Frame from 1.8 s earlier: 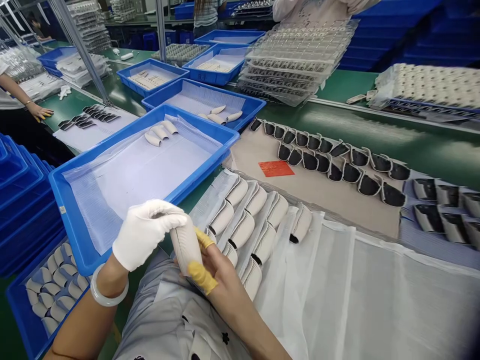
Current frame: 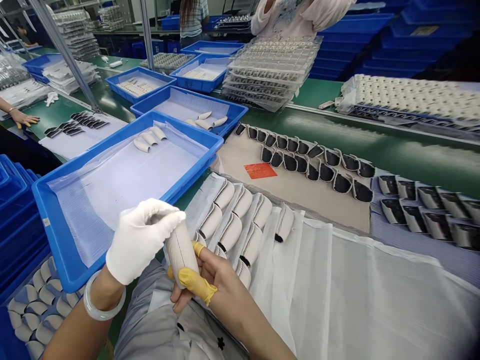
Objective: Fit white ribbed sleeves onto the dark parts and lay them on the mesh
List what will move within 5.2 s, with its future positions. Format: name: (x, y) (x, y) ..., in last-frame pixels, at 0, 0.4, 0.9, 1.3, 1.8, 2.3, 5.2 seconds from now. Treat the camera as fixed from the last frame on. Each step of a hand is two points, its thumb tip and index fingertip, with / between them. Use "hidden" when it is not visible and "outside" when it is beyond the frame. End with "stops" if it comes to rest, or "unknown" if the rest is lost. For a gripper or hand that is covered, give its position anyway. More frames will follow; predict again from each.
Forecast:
white ribbed shell with dark inner part: (175, 252) (172, 254) (170, 271) (161, 255) (151, 261) (148, 258) (156, 216)
white ribbed sleeve: (185, 250) (183, 252) (183, 272) (175, 253) (166, 258) (162, 255) hidden
left hand: (178, 215)/(176, 219) (178, 213)/(178, 215) (181, 228)/(180, 229) (171, 213)/(168, 215) (163, 208)/(166, 217) (161, 206)/(164, 217) (142, 186)/(144, 188)
right hand: (174, 267)/(170, 257) (167, 278)/(166, 247) (178, 259)/(185, 272) (160, 286)/(173, 263) (173, 247)/(185, 269) (164, 253)/(183, 267) unknown

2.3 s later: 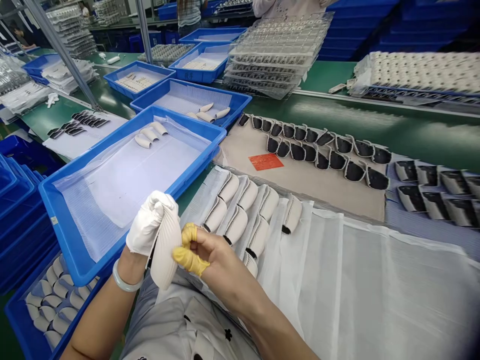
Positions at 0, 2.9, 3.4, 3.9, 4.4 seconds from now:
white ribbed shell with dark inner part: (152, 252) (160, 211) (97, 229) (104, 217) (118, 231)
white ribbed sleeve: (151, 133) (151, 133) (143, 133) (117, 136) (87, 215)
left hand: (163, 201)/(167, 211) (144, 182)/(146, 184) (82, 207)/(89, 210) (89, 198)/(96, 199) (111, 209)/(114, 203)

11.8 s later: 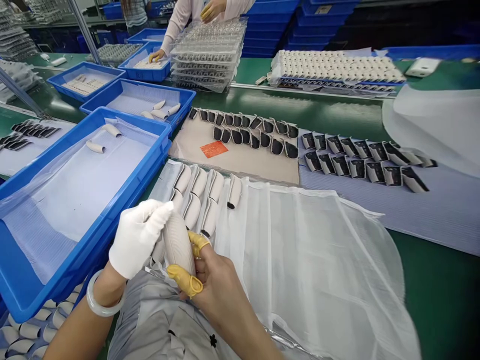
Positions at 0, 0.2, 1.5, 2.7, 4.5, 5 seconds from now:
white ribbed shell with dark inner part: (167, 245) (171, 248) (160, 254) (188, 236) hidden hidden
white ribbed sleeve: (180, 243) (183, 245) (175, 248) (205, 227) (467, 190) hidden
left hand: (168, 207)/(168, 221) (171, 213)/(172, 215) (169, 211)/(167, 212) (199, 199)/(196, 200) unknown
right hand: (169, 265)/(172, 241) (169, 264)/(172, 245) (169, 277)/(162, 245) (205, 243)/(197, 242) (459, 187)/(466, 187) unknown

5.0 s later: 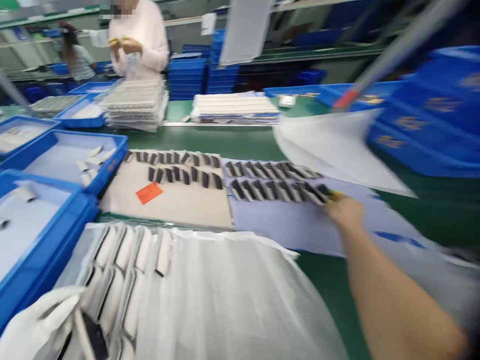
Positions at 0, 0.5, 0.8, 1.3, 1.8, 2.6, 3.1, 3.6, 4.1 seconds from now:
white ribbed sleeve: (26, 193) (26, 193) (19, 194) (26, 188) (15, 328) outside outside outside outside

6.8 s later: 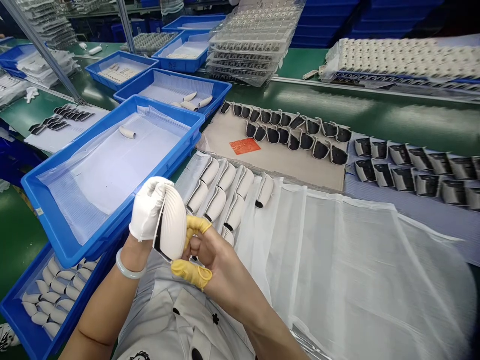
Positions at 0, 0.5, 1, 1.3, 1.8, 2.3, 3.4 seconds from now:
white ribbed shell with dark inner part: hidden hidden hidden (169, 238) (171, 239) (178, 240) (185, 222)
white ribbed sleeve: (173, 224) (169, 229) (183, 235) (184, 232) (182, 234) (188, 236) (194, 219)
right hand: (167, 264)/(174, 233) (162, 250)/(172, 238) (198, 231)/(192, 252) (200, 228)/(190, 233) (176, 248)/(175, 217) (194, 249)/(180, 224) (208, 234)/(187, 237)

